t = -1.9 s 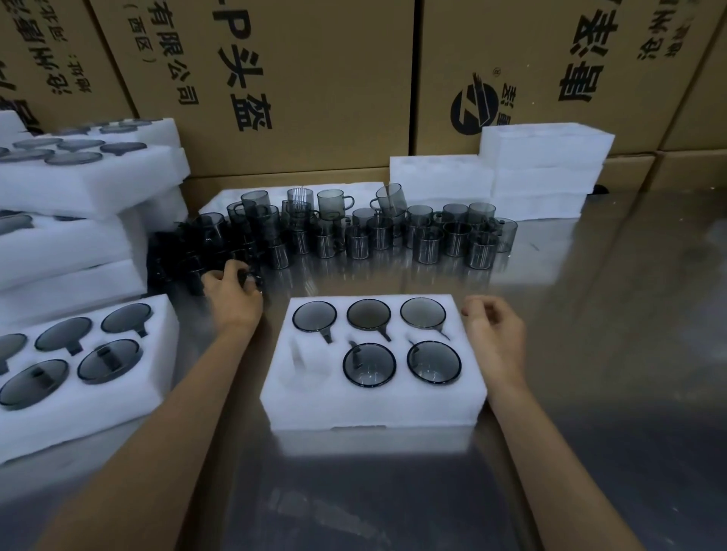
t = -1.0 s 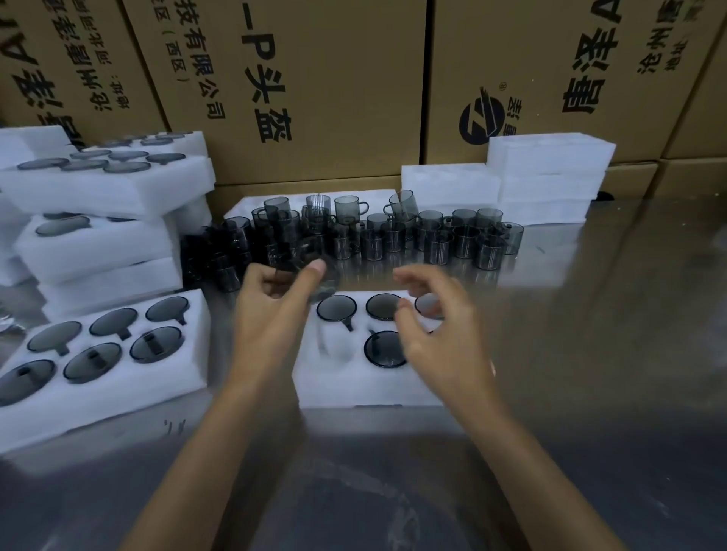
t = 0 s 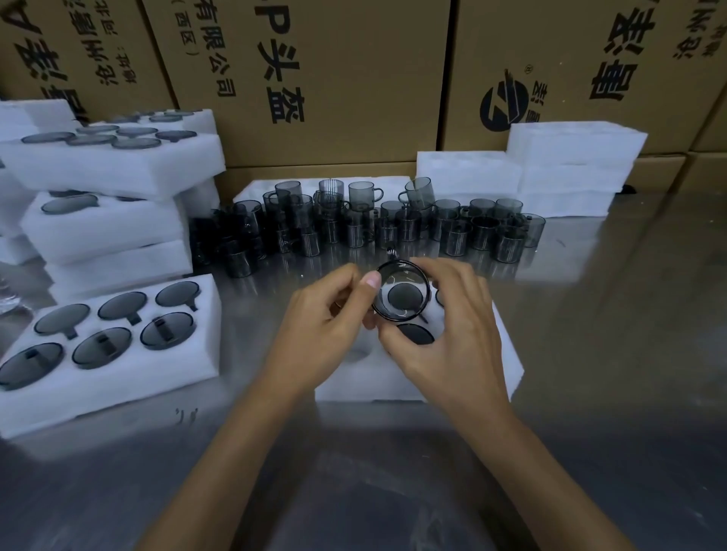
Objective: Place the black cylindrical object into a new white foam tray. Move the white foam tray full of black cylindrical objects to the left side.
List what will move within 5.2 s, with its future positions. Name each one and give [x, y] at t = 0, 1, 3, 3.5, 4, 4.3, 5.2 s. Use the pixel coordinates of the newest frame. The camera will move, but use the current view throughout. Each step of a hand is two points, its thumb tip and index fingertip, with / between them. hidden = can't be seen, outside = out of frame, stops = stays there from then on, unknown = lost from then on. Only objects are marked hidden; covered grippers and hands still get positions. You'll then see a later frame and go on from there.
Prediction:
white foam tray: [415, 341] [415, 341] [183, 288] [70, 317] [125, 311] stops
white foam tray: [468, 174] [468, 174] [468, 174] [468, 174] [468, 174] [468, 174] [472, 115]
smoky black glass cup: [401, 291] [347, 331] [62, 294] outside outside hidden hidden
left hand: [375, 275]/[364, 313] [341, 293]/[336, 295] unknown
right hand: [381, 316]/[407, 266] [338, 357]/[363, 304] [264, 247]/[259, 248] [164, 255]/[176, 274] [330, 237]/[322, 239] [454, 211]/[457, 195] [478, 143]/[477, 124]

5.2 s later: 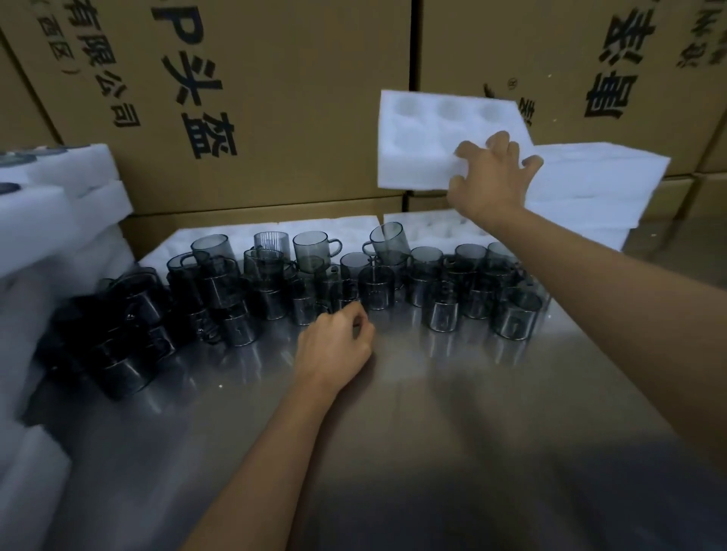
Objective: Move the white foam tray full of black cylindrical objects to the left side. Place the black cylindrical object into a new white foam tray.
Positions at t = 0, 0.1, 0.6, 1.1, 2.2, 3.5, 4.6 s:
white foam tray: [452, 141] [446, 131] [420, 418] [430, 450] [368, 532] stops
smoky black glass cup: [517, 315] [517, 315] [517, 315] [526, 315] [596, 412] [596, 418] [502, 430]
left hand: [363, 317]/[364, 319] [360, 317]/[363, 322] [295, 341]/[318, 343] [321, 388]/[326, 364] [304, 442]/[305, 399] [527, 460]/[537, 449] [545, 467]/[486, 406]
right hand: [464, 178]/[459, 153] [464, 174]/[456, 144] [473, 468]/[439, 424] [533, 344]/[541, 298] [575, 430]/[649, 386] [560, 470]/[606, 377] [537, 450]/[523, 421]

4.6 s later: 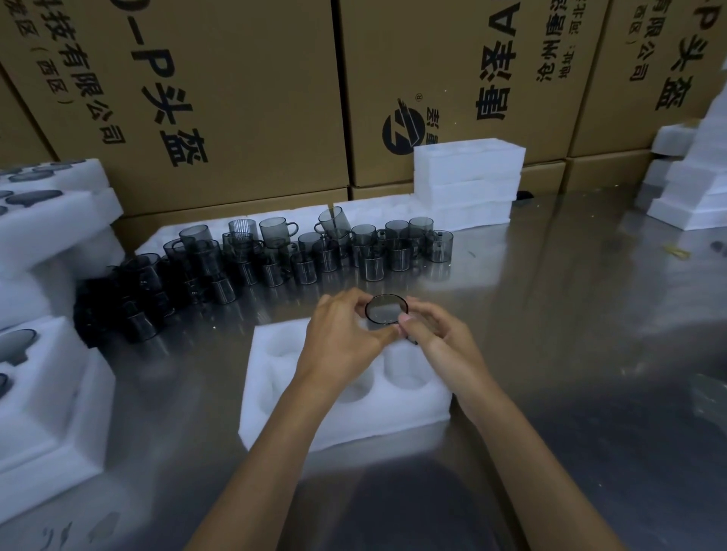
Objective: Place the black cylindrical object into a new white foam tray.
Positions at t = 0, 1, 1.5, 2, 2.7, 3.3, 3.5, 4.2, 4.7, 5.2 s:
smoky black glass cup: [386, 312] [361, 320] stops
smoky black glass cup: [373, 265] [373, 265] [373, 272] [411, 286] [405, 309] [376, 349] [367, 351] [368, 364] stops
left hand: [404, 323]/[378, 302] [362, 318]/[369, 301] [288, 328]/[320, 310] [321, 300]/[334, 260] [370, 321]/[371, 311] [343, 340]/[360, 330] [338, 337]/[356, 327] [352, 348]/[350, 340] [358, 352]/[341, 308] [354, 337]/[340, 299]
right hand: [402, 318]/[398, 306] [394, 277]/[386, 263] [360, 280]/[381, 275] [395, 308]/[427, 261] [386, 337]/[409, 268] [340, 374]/[393, 330] [340, 375]/[374, 321] [362, 364]/[369, 348] [378, 336]/[378, 343] [344, 238]/[337, 207]

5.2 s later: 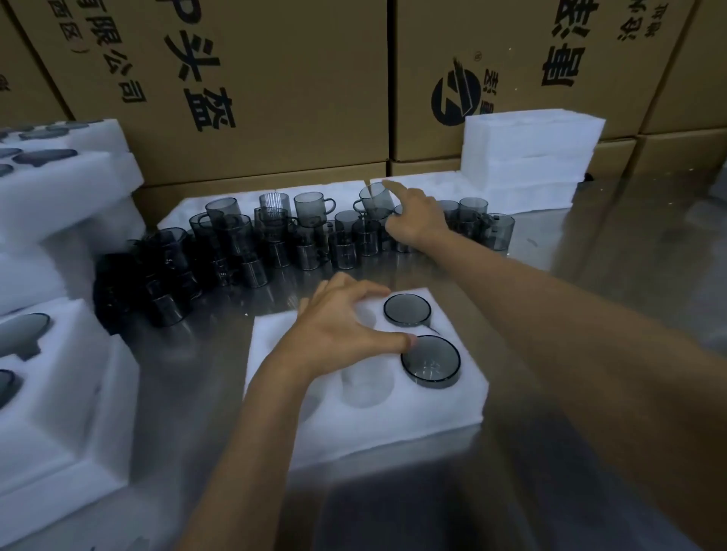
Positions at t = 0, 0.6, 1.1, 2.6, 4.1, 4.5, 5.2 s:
smoky black glass cup: [377, 202] [374, 185] [352, 258] [351, 324] stops
smoky black glass cup: hidden hidden hidden hidden [298, 225] [315, 282] [358, 352]
left hand: [421, 339]/[398, 290] [399, 301]/[391, 285] [317, 244]/[326, 221] [342, 316]/[340, 303] [266, 288]/[260, 271] [348, 310]/[303, 234] [403, 403]/[343, 333]
right hand: [393, 218]/[385, 181] [382, 194]/[386, 188] [364, 284]/[391, 260] [369, 320]/[356, 299] [308, 247]/[316, 231] [329, 294]/[330, 264] [374, 331]/[360, 352]

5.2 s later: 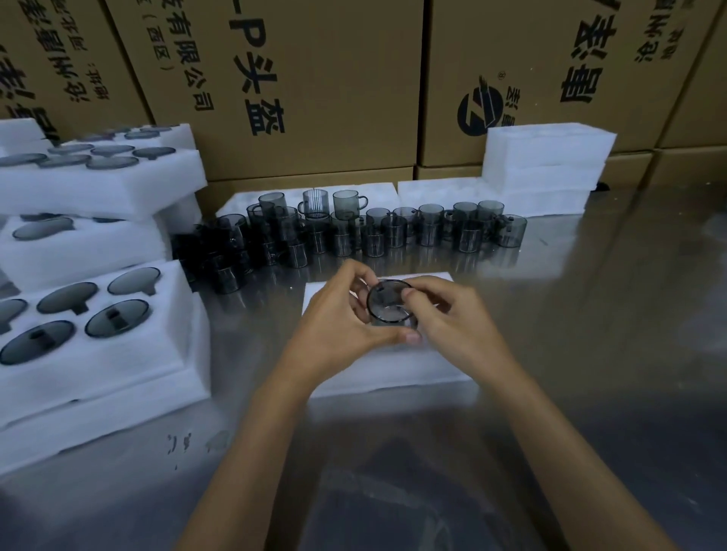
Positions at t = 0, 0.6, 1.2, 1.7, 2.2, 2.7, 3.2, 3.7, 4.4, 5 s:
smoky black glass cup: [391, 303] [389, 323] [391, 329] stops
smoky black glass cup: [232, 228] [232, 228] [232, 228] [232, 228] [232, 228] [232, 230] [325, 251] [331, 271] [332, 285] [333, 294]
left hand: [424, 339]/[380, 290] [375, 307]/[376, 310] [371, 315]/[369, 306] [370, 316]/[354, 282] [281, 255]/[259, 229] [240, 246]/[231, 239] [309, 265]/[303, 257] [345, 290]/[333, 285] [340, 282]/[324, 266] [343, 291]/[322, 286]
right hand: [403, 291]/[392, 304] [402, 305]/[388, 297] [418, 314]/[390, 306] [416, 323]/[401, 316] [399, 274]/[383, 267] [398, 275]/[383, 271] [382, 248]/[380, 226] [344, 270]/[344, 249] [373, 294]/[341, 257] [368, 303]/[338, 271]

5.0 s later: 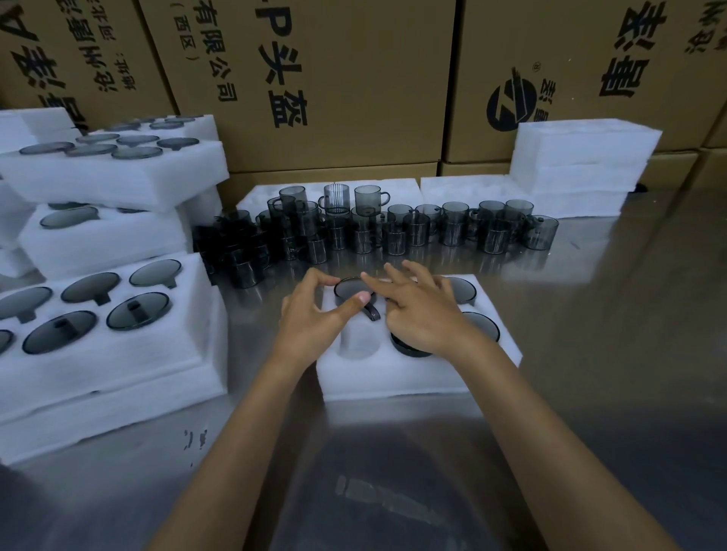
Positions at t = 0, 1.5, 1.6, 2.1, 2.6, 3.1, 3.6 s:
smoky black glass cup: [307, 217] [307, 205] [314, 206] [344, 293] [357, 325] [353, 335] [351, 343]
left hand: [364, 291]/[343, 285] [312, 283]/[312, 270] [312, 279]/[305, 258] [373, 322]/[336, 258] [370, 352]/[333, 320] [329, 313]/[317, 277] [339, 341]/[341, 303]
right hand: [389, 304]/[359, 270] [306, 218]/[320, 210] [314, 218]/[331, 212] [343, 305]/[335, 257] [360, 335]/[334, 296] [349, 356]/[328, 311] [338, 387]/[331, 302]

